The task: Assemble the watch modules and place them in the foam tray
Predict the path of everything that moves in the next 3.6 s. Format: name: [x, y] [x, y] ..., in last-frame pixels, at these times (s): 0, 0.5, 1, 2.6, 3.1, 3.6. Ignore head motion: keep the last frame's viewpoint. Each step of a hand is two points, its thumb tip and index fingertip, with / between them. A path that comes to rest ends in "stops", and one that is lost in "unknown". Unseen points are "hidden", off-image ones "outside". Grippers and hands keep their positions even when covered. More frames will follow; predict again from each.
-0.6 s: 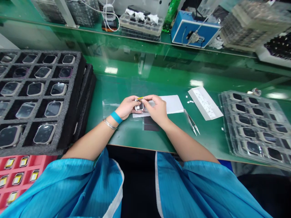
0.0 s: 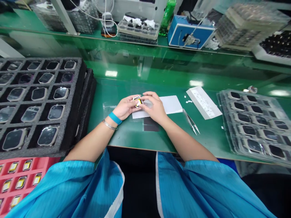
silver watch module with yellow battery: [138, 102] [138, 103] [56, 130] hidden hidden hidden
silver watch module with black screen: [235, 95] [235, 95] [235, 95] [235, 95] [235, 95] [230, 84]
left hand: [140, 101]/[141, 97] [142, 104]/[143, 99] [50, 141]/[65, 102] unknown
right hand: [140, 104]/[139, 99] [137, 107]/[138, 96] [139, 103]/[143, 95] [148, 129]/[151, 118] [254, 72]/[253, 71] [229, 76]/[234, 77]

